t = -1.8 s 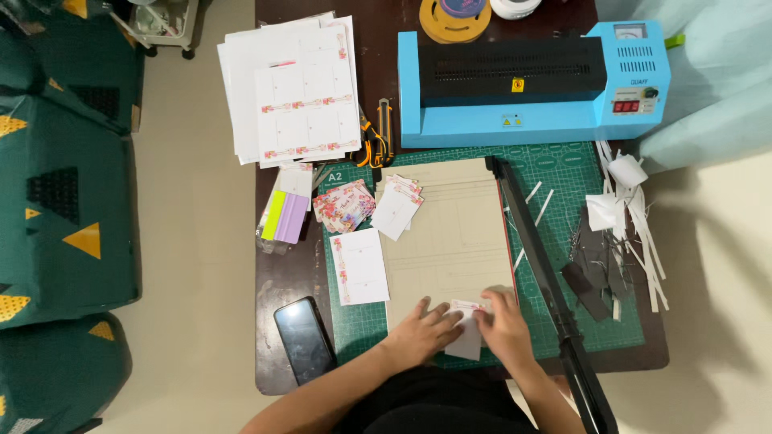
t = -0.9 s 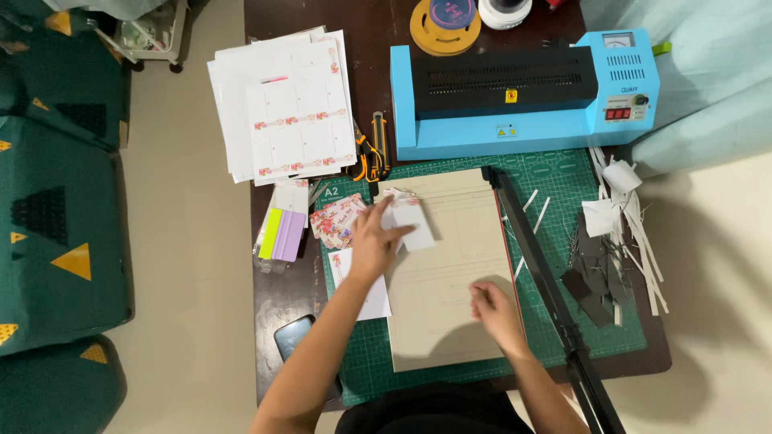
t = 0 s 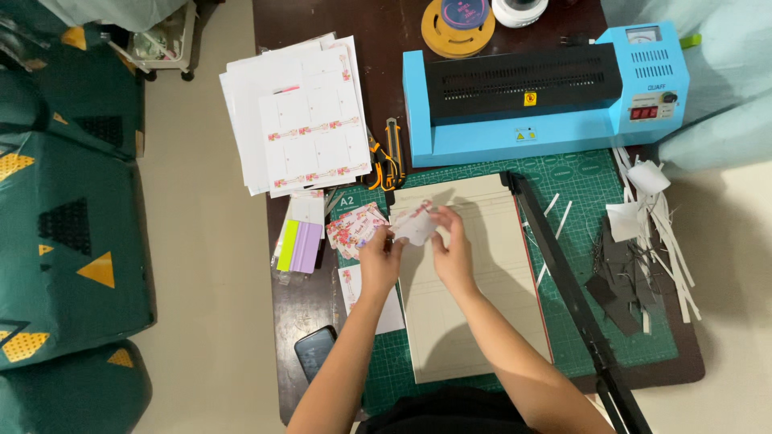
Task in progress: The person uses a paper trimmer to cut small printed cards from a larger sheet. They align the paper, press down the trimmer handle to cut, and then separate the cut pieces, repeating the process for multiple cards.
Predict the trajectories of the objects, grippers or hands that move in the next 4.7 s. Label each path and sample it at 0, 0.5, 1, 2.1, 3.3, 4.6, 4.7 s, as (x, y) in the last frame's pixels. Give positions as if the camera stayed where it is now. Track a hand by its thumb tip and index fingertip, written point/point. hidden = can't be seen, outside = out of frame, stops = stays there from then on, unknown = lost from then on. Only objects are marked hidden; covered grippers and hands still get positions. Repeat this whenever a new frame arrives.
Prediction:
stack of small white floral cards: (413, 223) (433, 253) (347, 226) stops
white two-card sheet with floral border: (372, 300) (372, 300) (372, 300) (434, 303) (499, 234) (490, 224) (490, 224)
left hand: (407, 240)/(396, 240) (421, 256)/(424, 252) (340, 238)/(333, 227) (411, 275)/(404, 274) (493, 256)/(499, 240) (499, 250)/(499, 229) (499, 250)/(499, 230)
right hand: (431, 235)/(441, 206) (440, 258)/(438, 236) (456, 292)/(462, 262) (528, 362)/(515, 357) (609, 404)/(619, 406) (609, 402)/(621, 409) (608, 402)/(615, 397)

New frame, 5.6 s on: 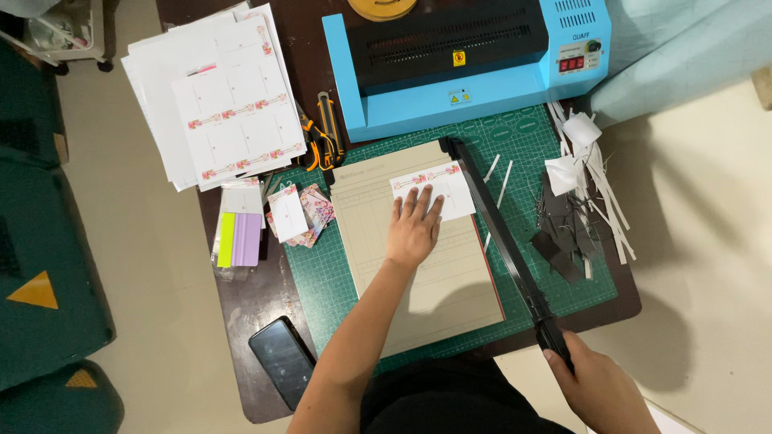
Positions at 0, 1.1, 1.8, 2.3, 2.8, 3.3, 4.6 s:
white two-card sheet with floral border: (432, 195) (431, 197) (431, 196) (431, 195) (430, 195) (434, 223) (443, 206)
left hand: (438, 218)/(441, 198) (438, 219)/(437, 201) (438, 219)/(438, 200) (438, 219)/(438, 200) (438, 219)/(439, 200) (437, 239)/(439, 229) (441, 225)/(450, 204)

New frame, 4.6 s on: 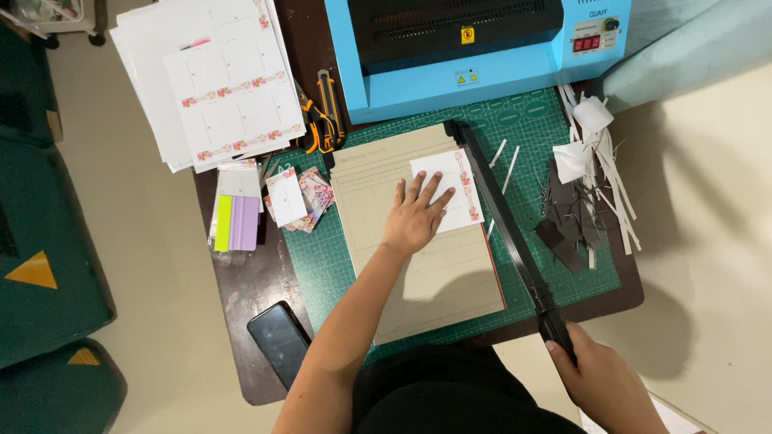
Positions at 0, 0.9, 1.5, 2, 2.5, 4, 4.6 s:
black paper trimmer blade arm with handle: (517, 248) (518, 249) (518, 250) (518, 250) (518, 250) (518, 249) (497, 250)
right hand: (554, 345)/(562, 346) (554, 346)/(560, 339) (554, 346)/(560, 341) (553, 345)/(565, 351) (553, 345)/(562, 343) (554, 345)/(560, 341) (518, 338)/(528, 325)

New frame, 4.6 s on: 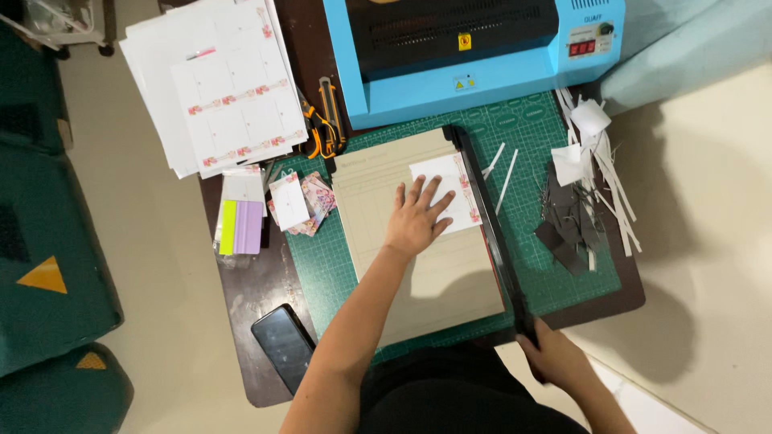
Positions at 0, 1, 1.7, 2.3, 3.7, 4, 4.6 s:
white two-card sheet with floral border: (445, 195) (439, 191) stops
black paper trimmer blade arm with handle: (498, 252) (521, 264) stops
left hand: (451, 219)/(453, 193) (444, 215)/(436, 187) (444, 215)/(446, 187) (447, 219)/(446, 193) stops
right hand: (520, 339)/(530, 327) (548, 347)/(570, 358) stops

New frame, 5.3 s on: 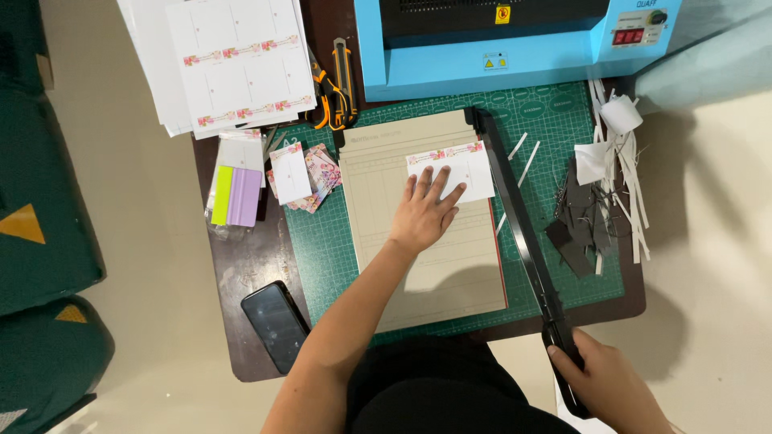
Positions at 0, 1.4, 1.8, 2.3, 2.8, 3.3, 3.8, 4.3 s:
white two-card sheet with floral border: (450, 176) (449, 176) (449, 176) (449, 175) (450, 176) (448, 177) (458, 177) (476, 174)
right hand: (555, 352)/(577, 369) (556, 353)/(573, 367) (556, 352)/(571, 365) (556, 352)/(573, 365) (557, 352)/(575, 370) (542, 350)/(558, 362) (567, 351)/(579, 373) (568, 350)/(585, 370)

